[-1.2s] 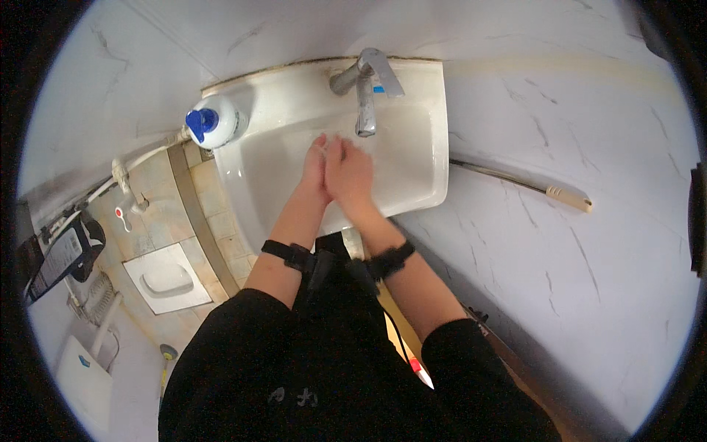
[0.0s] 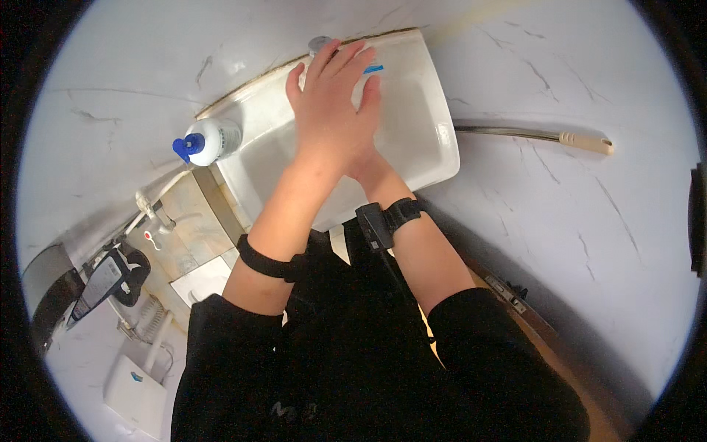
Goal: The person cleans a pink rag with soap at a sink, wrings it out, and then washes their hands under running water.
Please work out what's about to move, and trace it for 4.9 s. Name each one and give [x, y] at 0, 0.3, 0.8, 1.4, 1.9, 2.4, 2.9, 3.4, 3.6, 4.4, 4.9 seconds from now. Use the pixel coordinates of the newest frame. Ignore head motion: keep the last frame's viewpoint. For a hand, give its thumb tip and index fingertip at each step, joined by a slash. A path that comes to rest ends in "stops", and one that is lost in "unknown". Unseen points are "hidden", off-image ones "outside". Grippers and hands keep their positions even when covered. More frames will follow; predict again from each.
small grey wet rag: [348, 148] [357, 149] [329, 187] [263, 146] [287, 140] [278, 127] [275, 133] [280, 138] [284, 142] [334, 259] [394, 179]
chrome faucet lever: [324, 48] [327, 62] stops
left hand: [372, 83]/[367, 51] [354, 118]/[345, 80] [335, 161]/[344, 158] [280, 127]/[276, 126] [316, 118]/[300, 121] [288, 104]/[296, 115] [283, 115]/[285, 122] [290, 127]/[296, 118] [300, 129]/[302, 116] [333, 237]/[346, 208] [269, 231]/[269, 209]
right hand: [334, 115]/[318, 126] [371, 113]/[353, 122] [351, 181]/[358, 164] [423, 321]/[423, 318] [402, 362]/[399, 360] [368, 364]/[365, 362] [361, 363]/[356, 361] [386, 378]/[382, 376] [395, 381]/[392, 378] [354, 224]/[337, 228] [377, 166]/[396, 150]

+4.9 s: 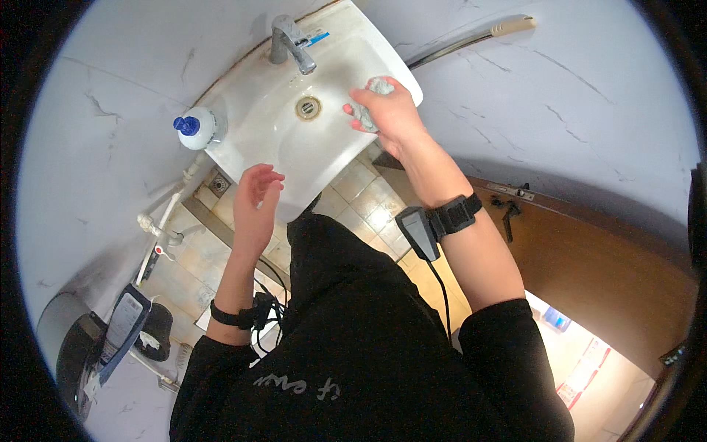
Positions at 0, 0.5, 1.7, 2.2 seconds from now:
small grey wet rag: [370, 104] [326, 158] [362, 41] [386, 75]
left hand: [277, 184]/[272, 167] [321, 177]/[314, 167] [282, 170]/[282, 171] [296, 178]/[295, 180]
right hand: [353, 95]/[364, 84] [329, 123]/[315, 146] [350, 25]/[351, 41] [378, 62]/[377, 77]

